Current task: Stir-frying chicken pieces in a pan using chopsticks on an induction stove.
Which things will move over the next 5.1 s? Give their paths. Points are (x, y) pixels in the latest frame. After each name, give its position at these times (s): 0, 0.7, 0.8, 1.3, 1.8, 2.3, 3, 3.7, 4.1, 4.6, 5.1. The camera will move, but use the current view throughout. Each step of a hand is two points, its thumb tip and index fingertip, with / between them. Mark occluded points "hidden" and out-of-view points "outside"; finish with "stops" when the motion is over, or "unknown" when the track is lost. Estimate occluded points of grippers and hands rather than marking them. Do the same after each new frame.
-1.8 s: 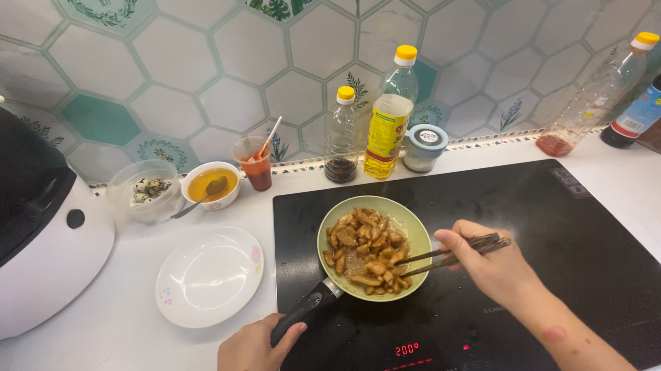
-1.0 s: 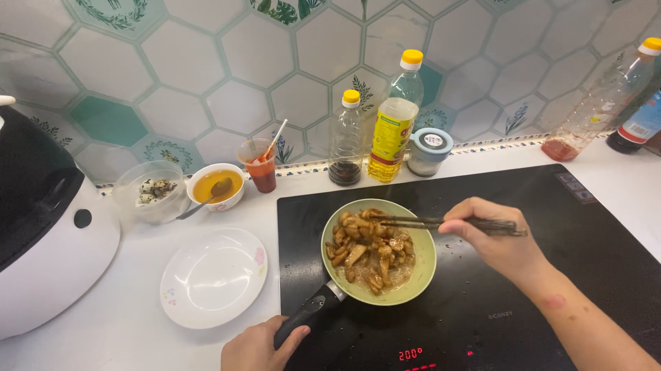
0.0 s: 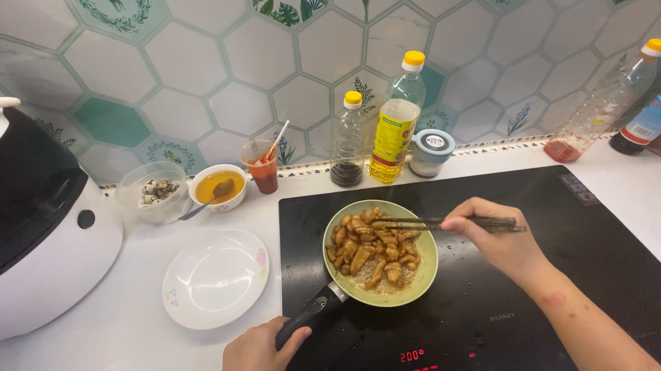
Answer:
pair of dark chopsticks: (450, 224) (391, 261) (390, 253) (424, 213) (393, 264) (419, 212) (437, 236) (472, 247) (446, 243) (431, 246) (420, 224)
browned chicken pieces: (372, 247) (370, 253) (366, 250) (377, 253) (369, 263) (382, 256) (378, 256) (373, 258) (372, 254) (380, 253) (376, 263)
right hand: (447, 226)/(446, 228) (388, 252)/(390, 256) (377, 255)/(385, 257) (426, 195)/(429, 207) (385, 254)/(392, 260) (420, 201)/(418, 206) (431, 232)/(432, 237) (455, 213)/(465, 237) (451, 218)/(446, 237) (425, 241)/(423, 245) (413, 218)/(417, 225)

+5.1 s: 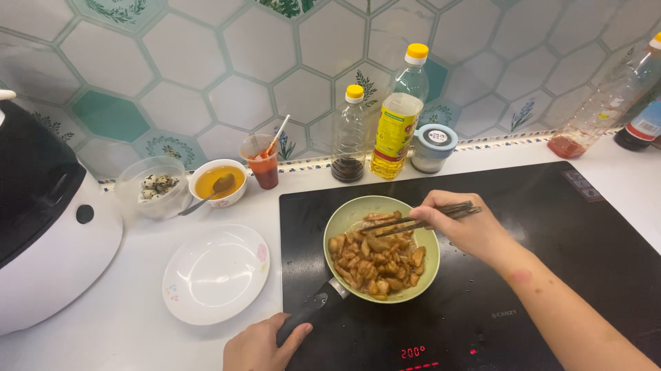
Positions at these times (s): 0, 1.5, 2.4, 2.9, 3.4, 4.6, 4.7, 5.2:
pair of dark chopsticks: (422, 218) (448, 235) (424, 245) (450, 232) (449, 229) (451, 207) (447, 208) (433, 214)
browned chicken pieces: (377, 258) (383, 248) (380, 250) (376, 255) (380, 249) stops
right hand: (415, 213)/(419, 219) (438, 244)/(440, 240) (417, 260)/(420, 254) (450, 226)/(451, 232) (438, 238)/(441, 234) (454, 205)/(455, 208) (451, 201)/(451, 205) (431, 209)/(434, 210)

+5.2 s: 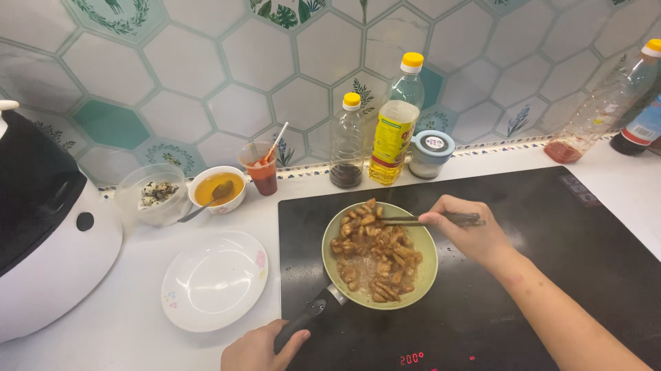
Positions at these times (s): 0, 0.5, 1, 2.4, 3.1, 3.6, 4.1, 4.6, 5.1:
pair of dark chopsticks: (431, 221) (411, 217) (389, 253) (434, 246) (434, 238) (458, 254) (438, 220) (428, 242) (437, 217)
browned chicken pieces: (376, 253) (376, 261) (372, 268) (364, 262) (372, 255) (369, 257) (373, 254) stops
right hand: (428, 216)/(431, 217) (414, 209)/(414, 212) (386, 244)/(388, 249) (428, 227)/(431, 241) (427, 243)/(430, 241) (445, 256)/(448, 255) (434, 220)/(435, 222) (420, 232)/(424, 239) (428, 207)/(426, 211)

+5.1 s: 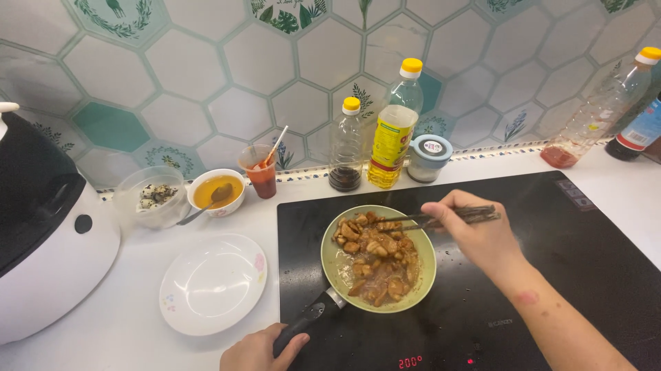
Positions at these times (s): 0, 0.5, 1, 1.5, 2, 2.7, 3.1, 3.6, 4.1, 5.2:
pair of dark chopsticks: (436, 220) (416, 226) (463, 211) (432, 221) (459, 239) (435, 253) (434, 226) (449, 254) (452, 227) (429, 212)
left hand: (304, 341)/(286, 335) (306, 339)/(286, 332) (305, 341)/(286, 333) (307, 336)/(287, 325) outside/(398, 365) (332, 343)/(324, 314) (307, 334)/(294, 319) stops
right hand: (427, 210)/(425, 214) (409, 213)/(410, 225) (460, 191)/(456, 203) (428, 215)/(427, 222) (451, 213)/(453, 233) (434, 238)/(435, 247) (430, 223)/(428, 224) (441, 251)/(443, 255) (448, 225)/(448, 227) (427, 208)/(425, 211)

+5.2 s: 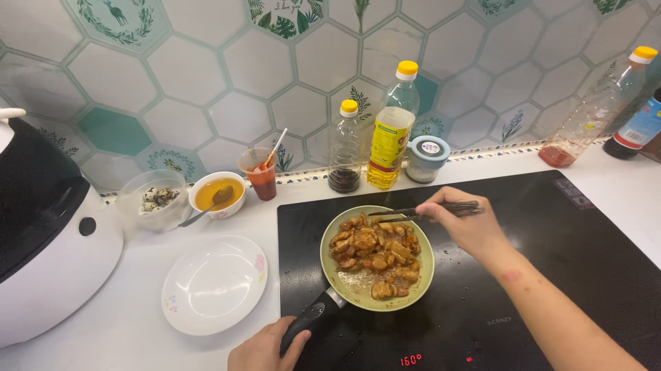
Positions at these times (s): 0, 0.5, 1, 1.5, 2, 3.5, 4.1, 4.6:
pair of dark chopsticks: (427, 212) (393, 251) (430, 218) (433, 240) (413, 239) (408, 253) (467, 242) (469, 237)
right hand: (425, 208)/(423, 211) (388, 238)/(387, 246) (422, 212)/(423, 217) (431, 225)/(438, 237) (407, 232)/(412, 237) (407, 249)/(406, 254) (462, 226)/(457, 236) (485, 213)/(475, 231)

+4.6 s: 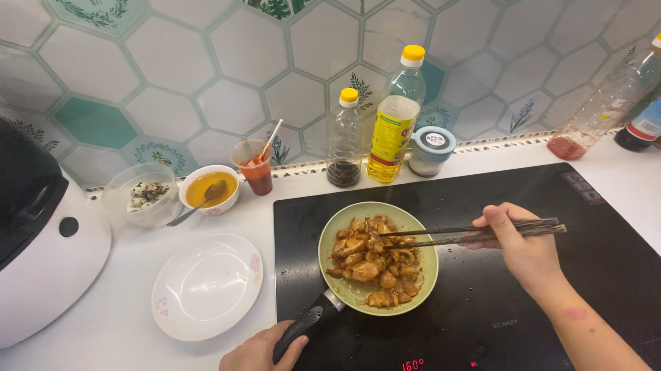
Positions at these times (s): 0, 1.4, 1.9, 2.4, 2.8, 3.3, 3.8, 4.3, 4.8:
pair of dark chopsticks: (473, 234) (450, 243) (432, 269) (437, 244) (457, 248) (478, 241) (451, 227) (424, 229) (458, 240)
right hand: (490, 209)/(479, 227) (454, 236)/(451, 241) (440, 261)/(436, 270) (437, 238)/(435, 244) (456, 237)/(455, 245) (469, 225)/(475, 239) (442, 217)/(448, 227) (416, 225)/(421, 228) (479, 221)/(467, 232)

